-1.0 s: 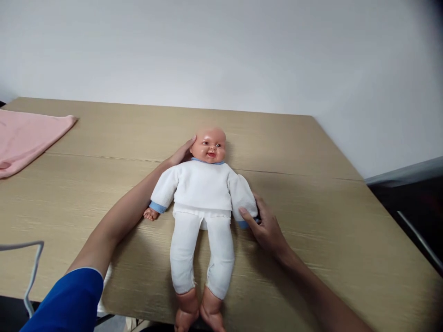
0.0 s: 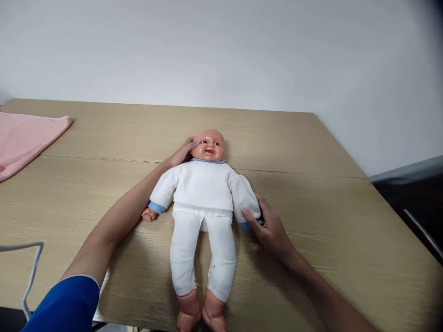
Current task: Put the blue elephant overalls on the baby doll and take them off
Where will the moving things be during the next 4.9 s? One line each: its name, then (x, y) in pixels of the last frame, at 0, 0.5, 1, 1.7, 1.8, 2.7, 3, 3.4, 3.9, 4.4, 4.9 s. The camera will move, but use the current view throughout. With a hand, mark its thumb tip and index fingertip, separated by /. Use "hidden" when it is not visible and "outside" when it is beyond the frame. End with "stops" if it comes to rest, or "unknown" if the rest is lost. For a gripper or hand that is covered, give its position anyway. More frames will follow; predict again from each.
blue elephant overalls: hidden hidden hidden hidden hidden (235, 320) outside outside outside outside outside
left hand: (201, 138)/(203, 141) (202, 138)/(208, 143) (200, 139)/(199, 138) outside outside outside outside outside outside outside outside
right hand: (241, 208)/(243, 196) (241, 207)/(243, 195) (244, 206)/(246, 195) (290, 239)/(286, 218) (298, 299)/(288, 271) (258, 294)/(258, 289) outside outside outside outside outside

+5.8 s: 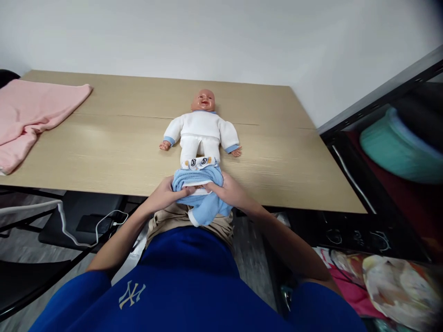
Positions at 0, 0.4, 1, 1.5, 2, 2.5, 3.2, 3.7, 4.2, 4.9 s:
blue elephant overalls: (201, 191) (199, 190) (201, 170) (200, 186) (199, 184) (197, 166) (202, 170) (205, 170) (212, 168) (214, 164)
left hand: (196, 189)/(192, 184) (189, 178)/(182, 177) (193, 160)/(187, 158) (189, 178)/(185, 177) (186, 176)/(185, 165) (187, 164)/(186, 161) (194, 152)/(192, 140) (212, 158)/(210, 150) (211, 163)/(214, 156) (210, 164)/(213, 165)
right hand: (199, 184)/(199, 180) (199, 181)/(200, 176) (204, 163)/(206, 161) (202, 179)/(205, 171) unknown

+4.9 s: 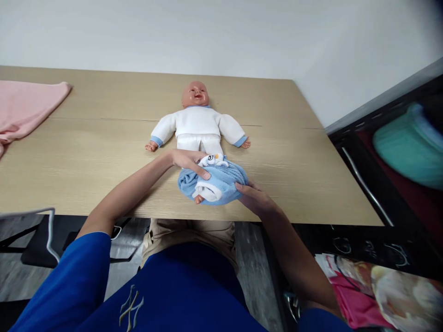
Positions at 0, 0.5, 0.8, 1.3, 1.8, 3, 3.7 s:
blue elephant overalls: (214, 181) (216, 183) (218, 186) (221, 191) (215, 190) (209, 181) (199, 164)
right hand: (231, 182)/(220, 176) (220, 195)/(214, 181) (221, 195)/(220, 179) (230, 196)/(232, 191) (224, 194)/(225, 185) (228, 178)/(229, 171) (215, 149)/(217, 149)

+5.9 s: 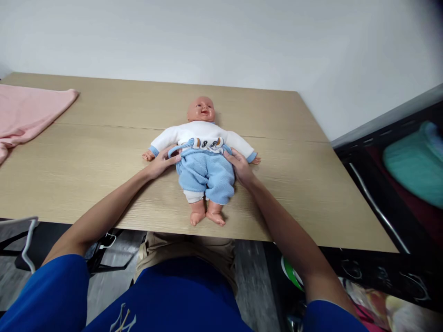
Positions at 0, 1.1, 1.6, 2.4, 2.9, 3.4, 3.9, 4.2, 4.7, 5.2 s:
right hand: (223, 152)/(219, 150) (225, 146)/(226, 151) (220, 150)/(222, 151) (222, 150)/(221, 149) (218, 154)/(222, 158) (223, 148)/(219, 145) (226, 147)/(218, 144) (228, 145)/(221, 145) (229, 144)/(222, 144) (234, 144)/(227, 145)

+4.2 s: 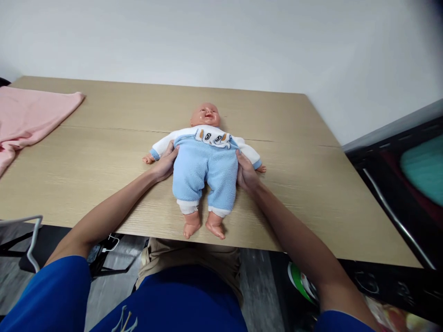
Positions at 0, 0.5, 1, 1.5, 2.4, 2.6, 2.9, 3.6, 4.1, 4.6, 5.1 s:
blue elephant overalls: (206, 168) (206, 168) (206, 170) (203, 171) (200, 172) (201, 170) (200, 171) (196, 169) (198, 168) (199, 166) (202, 169)
left hand: (183, 146)/(181, 144) (183, 145)/(182, 145) (180, 142)/(182, 145) (175, 139)/(176, 146) (175, 144)/(176, 146) (178, 150)/(179, 148) (172, 156)/(172, 151) (163, 131)/(164, 139) (177, 128)/(173, 133) unknown
right hand: (235, 150)/(228, 149) (237, 148)/(229, 149) (241, 148)/(233, 149) (230, 153)/(237, 153) (170, 142)/(165, 141) (175, 136)/(168, 132) (182, 135)/(172, 131) (185, 133)/(194, 131) (191, 128)/(200, 132) (198, 126)/(205, 132) (211, 132)/(217, 136)

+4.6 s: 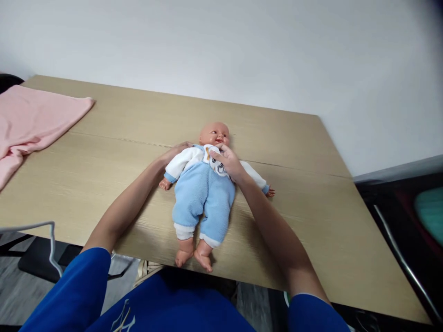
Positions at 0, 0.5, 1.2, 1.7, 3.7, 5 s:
right hand: (207, 151)/(214, 153) (220, 155)/(224, 157) (252, 189)/(259, 176) (245, 166)/(256, 154) unknown

